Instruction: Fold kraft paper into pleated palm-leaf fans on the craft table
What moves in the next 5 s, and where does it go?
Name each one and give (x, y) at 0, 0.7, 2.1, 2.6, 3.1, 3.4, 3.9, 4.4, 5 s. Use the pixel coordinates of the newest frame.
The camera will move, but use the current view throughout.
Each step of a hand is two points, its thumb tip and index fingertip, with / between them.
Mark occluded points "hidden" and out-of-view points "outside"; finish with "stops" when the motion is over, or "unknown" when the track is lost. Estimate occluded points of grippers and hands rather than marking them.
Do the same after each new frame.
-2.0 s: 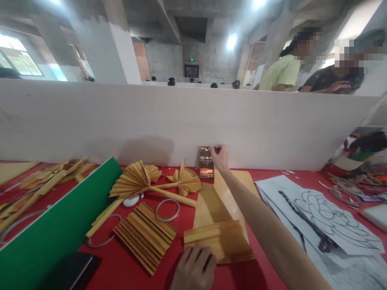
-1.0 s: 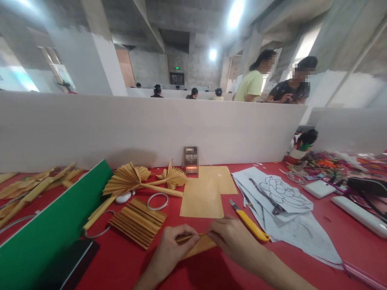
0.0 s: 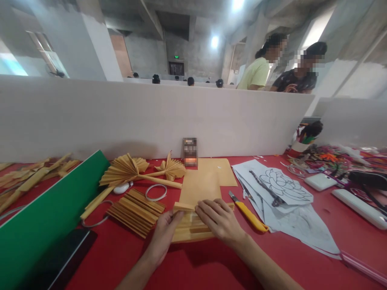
partly pleated kraft paper sheet: (198, 224) (204, 226) (203, 226) (198, 232) (201, 241) (199, 243) (202, 241) (192, 244) (195, 247)
left hand: (186, 210)/(189, 210) (188, 213)/(193, 213) (188, 211)/(191, 209) (188, 211)/(190, 215) (187, 212)/(191, 214) (184, 209)/(185, 212) (196, 224)/(195, 233) unknown
right hand: (204, 215)/(195, 212) (198, 219)/(187, 210) (197, 220)/(189, 209) (196, 214)/(192, 216) (192, 216)/(195, 222) (194, 219)/(197, 225) (204, 224)/(206, 229) (209, 210)/(210, 214) (213, 206)/(210, 204)

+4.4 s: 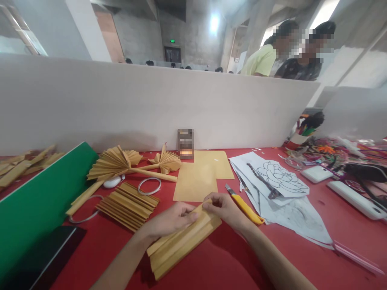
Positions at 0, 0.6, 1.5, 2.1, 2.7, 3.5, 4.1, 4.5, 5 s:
partly pleated kraft paper sheet: (184, 240) (188, 243) (188, 251) (187, 254) (188, 253) (189, 249) (198, 232) (203, 236) (202, 236)
right hand: (203, 205)/(204, 209) (207, 200)/(204, 198) (203, 207)/(205, 211) (202, 207)/(206, 210) (202, 205)/(203, 200) (202, 205)/(204, 210) (203, 205)/(198, 201) (201, 207)/(198, 208) (201, 207)/(198, 211)

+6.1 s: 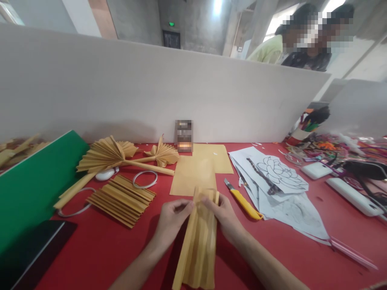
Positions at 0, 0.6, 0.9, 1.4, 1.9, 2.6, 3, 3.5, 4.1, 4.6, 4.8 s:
partly pleated kraft paper sheet: (199, 238) (202, 241) (204, 238) (205, 238) (201, 244) (196, 247) (194, 247) (197, 237) (193, 191) (195, 192) (198, 203)
left hand: (197, 203)/(199, 204) (207, 215)/(210, 220) (207, 216)/(212, 220) (205, 208)/(212, 217) (201, 207)/(209, 214) (202, 208)/(207, 213) (202, 208)/(206, 209) (200, 207)/(203, 209) (186, 195)/(181, 208) (192, 199)/(180, 179) (194, 202)/(195, 199)
right hand: (202, 199)/(200, 197) (205, 198)/(210, 205) (210, 195)/(212, 201) (211, 196)/(212, 203) (204, 202)/(199, 207) (202, 201)/(201, 210) (202, 200)/(200, 206) (211, 195)/(209, 188) (206, 208)/(196, 204) (211, 199)/(206, 204) (213, 199)/(208, 205)

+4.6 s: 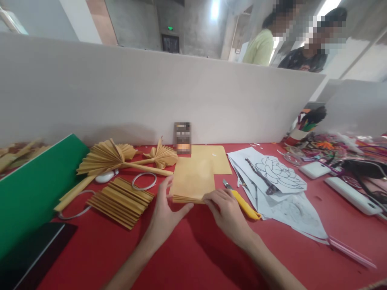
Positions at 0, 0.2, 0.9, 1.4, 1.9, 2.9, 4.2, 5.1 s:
partly pleated kraft paper sheet: (193, 193) (196, 204) (202, 210) (202, 213) (202, 213) (192, 198) (193, 239) (190, 243)
left hand: (190, 200)/(178, 180) (192, 203)/(194, 200) (190, 200)/(190, 205) (188, 200)/(188, 213) (188, 201)/(188, 213) (178, 192)/(178, 196) (198, 207)/(200, 220) (198, 205)/(199, 221)
right hand: (209, 199)/(204, 205) (211, 200)/(206, 206) (197, 167)/(195, 166) (186, 126)/(188, 128) (188, 126)/(189, 128) (217, 178)/(220, 168) (202, 197)/(205, 198) (199, 196)/(201, 204)

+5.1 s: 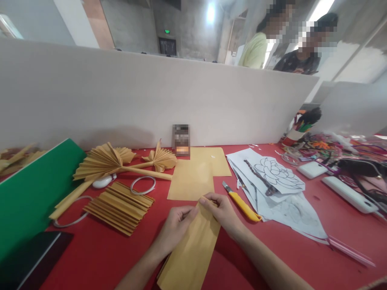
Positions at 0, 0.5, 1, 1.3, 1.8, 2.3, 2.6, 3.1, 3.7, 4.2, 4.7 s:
partly pleated kraft paper sheet: (192, 248) (191, 247) (192, 242) (197, 232) (199, 231) (197, 235) (197, 235) (195, 235) (191, 244) (185, 251) (186, 249)
left hand: (199, 208)/(199, 225) (199, 209)/(202, 220) (200, 212)/(205, 219) (197, 219)/(200, 224) (198, 218)/(192, 230) (196, 215)/(187, 229) (197, 217)/(187, 229) (198, 220)/(192, 231) (198, 215)/(196, 228) (198, 212)/(195, 226) (199, 213)/(199, 223)
right hand: (200, 199)/(201, 207) (200, 200)/(198, 202) (205, 195)/(204, 202) (211, 190)/(213, 199) (211, 191)/(213, 199) (208, 194)/(214, 203) (208, 195)/(216, 204) (207, 194)/(214, 204) (204, 199)/(211, 208) (199, 203)/(202, 213) (201, 200)/(202, 208)

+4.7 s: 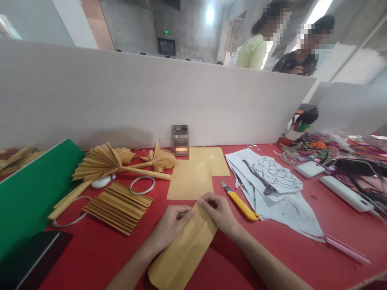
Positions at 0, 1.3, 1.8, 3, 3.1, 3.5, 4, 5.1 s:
partly pleated kraft paper sheet: (184, 248) (197, 216) (199, 209) (194, 228) (194, 227) (193, 228) (196, 227) (186, 250)
left hand: (197, 212)/(198, 222) (188, 208)/(188, 221) (182, 206)/(184, 205) (182, 207)/(180, 218) (182, 208)/(181, 216) (185, 211)/(184, 219) (183, 209)/(183, 219) (200, 212)/(205, 212)
right hand: (199, 200)/(200, 208) (215, 186)/(214, 194) (220, 184)/(219, 192) (199, 205)/(197, 213) (199, 205)/(198, 213) (192, 209)/(192, 214) (196, 208)/(196, 216) (203, 206)/(202, 200)

